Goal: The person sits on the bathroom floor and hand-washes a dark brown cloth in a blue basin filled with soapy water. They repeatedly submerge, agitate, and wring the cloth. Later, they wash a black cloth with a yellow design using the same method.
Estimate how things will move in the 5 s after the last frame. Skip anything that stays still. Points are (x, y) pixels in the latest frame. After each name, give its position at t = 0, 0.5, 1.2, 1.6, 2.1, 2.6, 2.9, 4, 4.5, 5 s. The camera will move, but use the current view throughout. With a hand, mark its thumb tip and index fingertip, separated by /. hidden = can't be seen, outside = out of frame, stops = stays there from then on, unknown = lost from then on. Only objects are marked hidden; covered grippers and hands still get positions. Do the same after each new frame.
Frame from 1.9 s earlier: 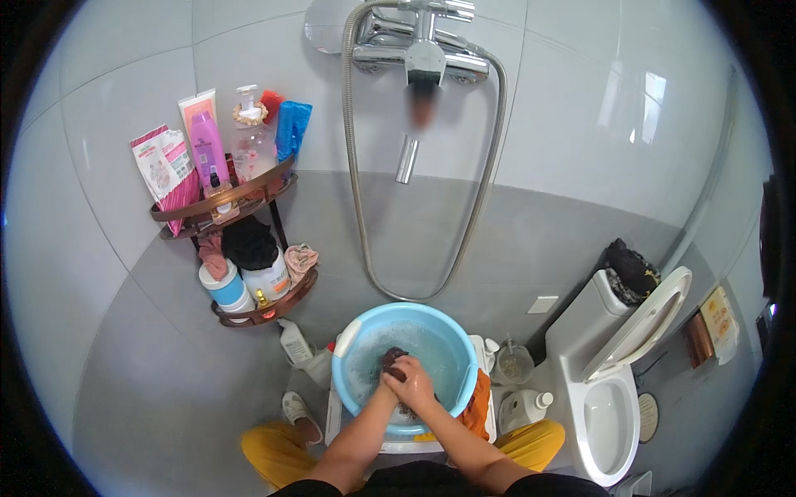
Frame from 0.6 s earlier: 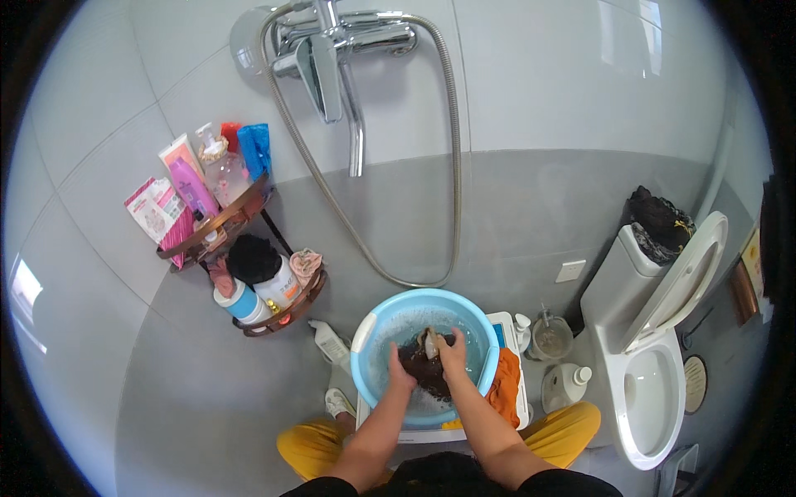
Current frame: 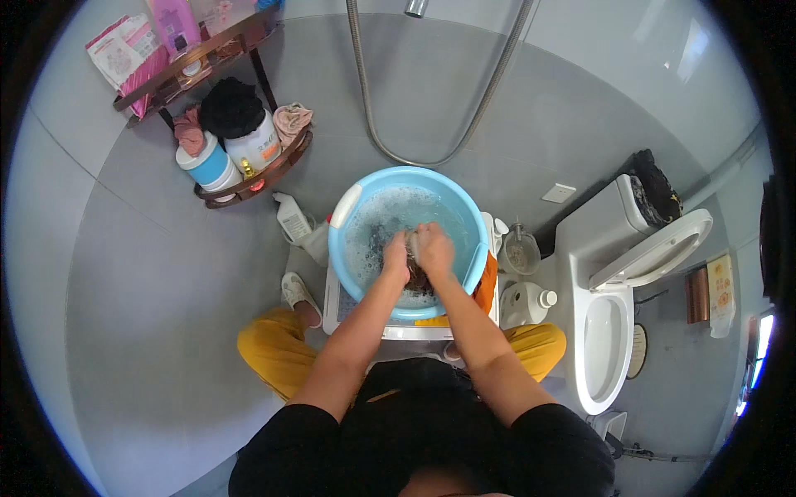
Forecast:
dark brown cloth: (418, 266) (417, 250) (415, 249) (407, 235) (422, 250) (415, 250) (412, 264) (420, 244) (422, 243) (416, 252)
left hand: (404, 231)/(414, 232) (401, 236)/(373, 223) (376, 237)/(391, 234) (382, 221)/(403, 220) (410, 224)/(417, 226) (398, 236)/(380, 215) (404, 249)/(378, 226) (379, 216)/(381, 212) (387, 224)/(381, 220) (384, 225)/(379, 231)
right hand: (422, 229)/(426, 232) (430, 245)/(446, 234) (437, 233)/(447, 228) (395, 253)/(408, 233) (429, 226)/(437, 222) (427, 239)/(444, 230) (427, 244)/(440, 234) (473, 204)/(458, 204) (468, 207)/(465, 202) (441, 228)/(452, 218)

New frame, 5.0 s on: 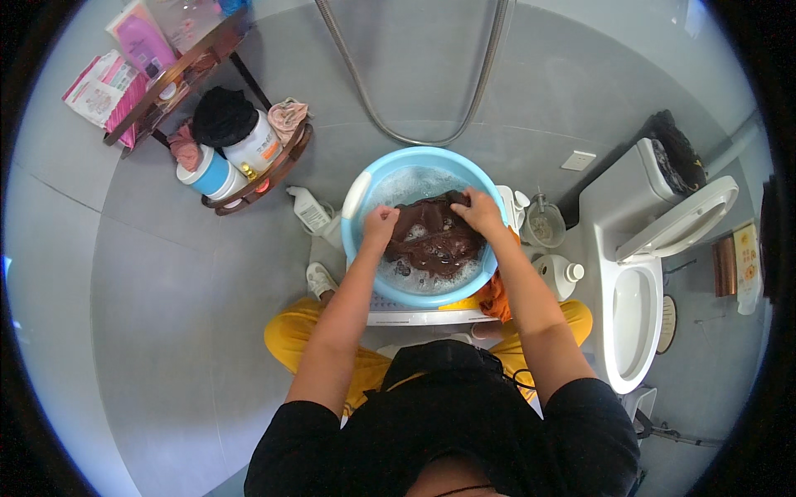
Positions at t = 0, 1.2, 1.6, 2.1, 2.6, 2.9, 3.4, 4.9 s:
dark brown cloth: (433, 234) (433, 226) (431, 213) (430, 229) (426, 238) (430, 246) (429, 230) (431, 240)
left hand: (396, 209)/(393, 215) (392, 204)/(382, 198) (376, 176)/(371, 174) (381, 198)/(382, 186) (404, 239)/(397, 205) (403, 235)/(397, 209) (403, 218)/(395, 215) (411, 201)/(392, 198)
right hand: (455, 206)/(466, 195) (470, 184)/(470, 175) (487, 164)/(482, 153) (475, 190)/(479, 173) (446, 241)/(451, 201) (455, 229)/(456, 210) (453, 198)/(449, 199) (448, 204)/(462, 192)

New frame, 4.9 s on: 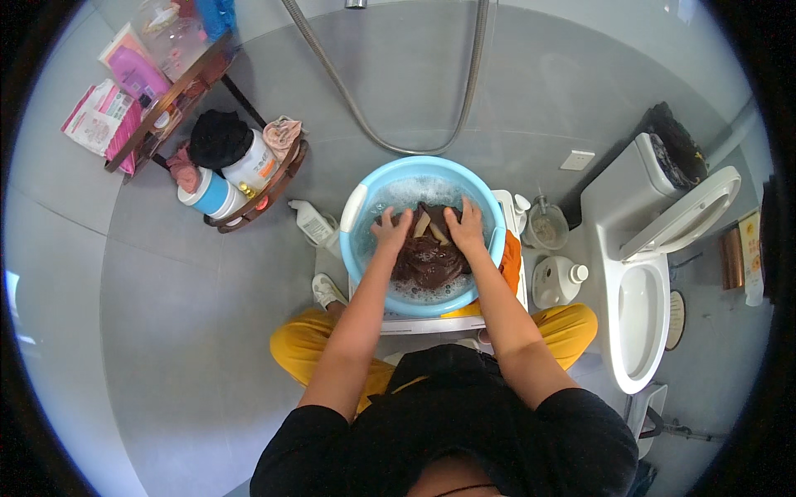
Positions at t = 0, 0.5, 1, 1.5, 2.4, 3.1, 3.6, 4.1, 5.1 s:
left hand: (406, 213)/(389, 209) (411, 225)/(392, 219) (395, 204)/(408, 203) (407, 209)/(413, 208) (417, 241)/(407, 217) (402, 209)/(410, 203) (405, 209)/(415, 205) (394, 219)/(392, 210) (397, 248)/(394, 231)
right hand: (443, 213)/(457, 199) (436, 222)/(441, 221) (423, 219)/(429, 204) (423, 216)/(428, 213) (433, 232)/(448, 211) (430, 212)/(442, 202) (421, 215)/(430, 208) (444, 232)/(447, 198) (448, 266)/(432, 252)

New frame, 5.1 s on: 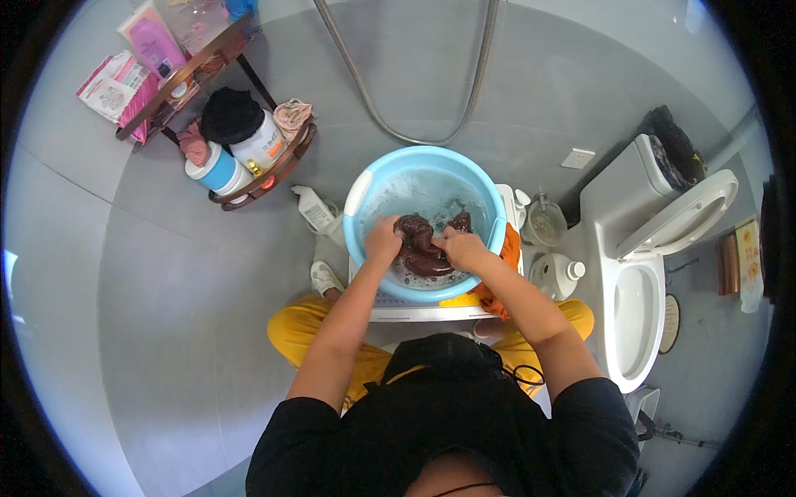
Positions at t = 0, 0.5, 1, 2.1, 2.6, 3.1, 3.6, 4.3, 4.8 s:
dark brown cloth: (423, 246) (438, 251) (430, 254) (426, 239) (427, 238) (428, 234) (428, 218) (432, 229) (424, 177)
left hand: (401, 234)/(398, 217) (407, 254)/(425, 245) (394, 260)/(402, 244) (397, 199)/(398, 192) (418, 247)/(412, 231) (406, 213)/(405, 213) (409, 188)/(401, 172) (399, 219)/(403, 214) (390, 231)/(382, 211)
right hand: (450, 254)/(435, 240) (448, 222)/(433, 213) (464, 244)/(453, 240) (448, 212)/(455, 211) (443, 247)/(450, 225) (449, 208)/(452, 212) (445, 209)/(448, 182) (444, 182)/(446, 154) outside

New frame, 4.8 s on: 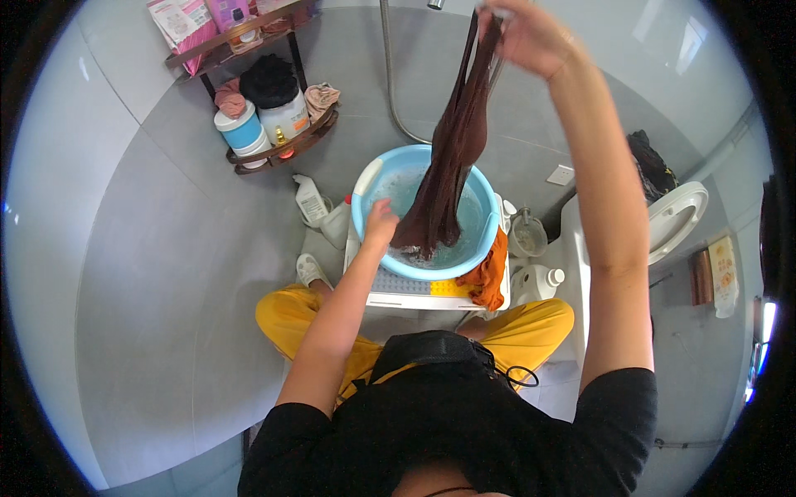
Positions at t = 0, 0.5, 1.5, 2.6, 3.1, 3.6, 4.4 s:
dark brown cloth: (455, 149) (455, 96) (427, 147) (424, 212) (420, 215) (427, 222) (441, 190)
left hand: (396, 218)/(389, 200) (419, 215)/(398, 174) (427, 226)/(404, 192) (417, 217)/(407, 189) (407, 226)/(400, 202) (406, 209)/(397, 205) (410, 178)/(433, 171)
right hand: outside outside (461, 58)/(447, 54) (438, 224)/(429, 180) (423, 235)/(423, 216) (441, 231)/(440, 218) (473, 170)/(468, 159)

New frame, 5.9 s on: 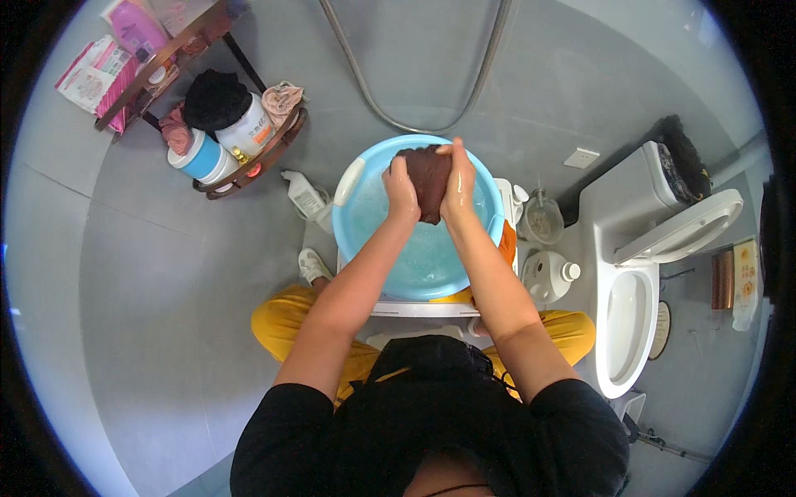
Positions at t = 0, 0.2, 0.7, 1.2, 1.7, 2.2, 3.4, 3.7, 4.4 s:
dark brown cloth: (427, 180) (429, 197) (421, 213) (426, 222) (415, 220) (423, 211) (412, 215) (415, 214) (405, 201)
left hand: (403, 153)/(416, 155) (401, 174)/(409, 177) (411, 232)/(405, 201) (404, 210)/(395, 202) (387, 195)/(421, 196) (395, 197)/(409, 189) (396, 192)/(423, 193) (399, 192)/(417, 191) (388, 191)/(415, 185)
right hand: (457, 142)/(441, 149) (458, 158)/(459, 150) (442, 217)/(437, 194) (453, 217)/(443, 203) (425, 230)/(408, 210) (452, 187)/(453, 166) (399, 217)/(413, 204) (423, 196)/(433, 190) (388, 204)/(396, 192)

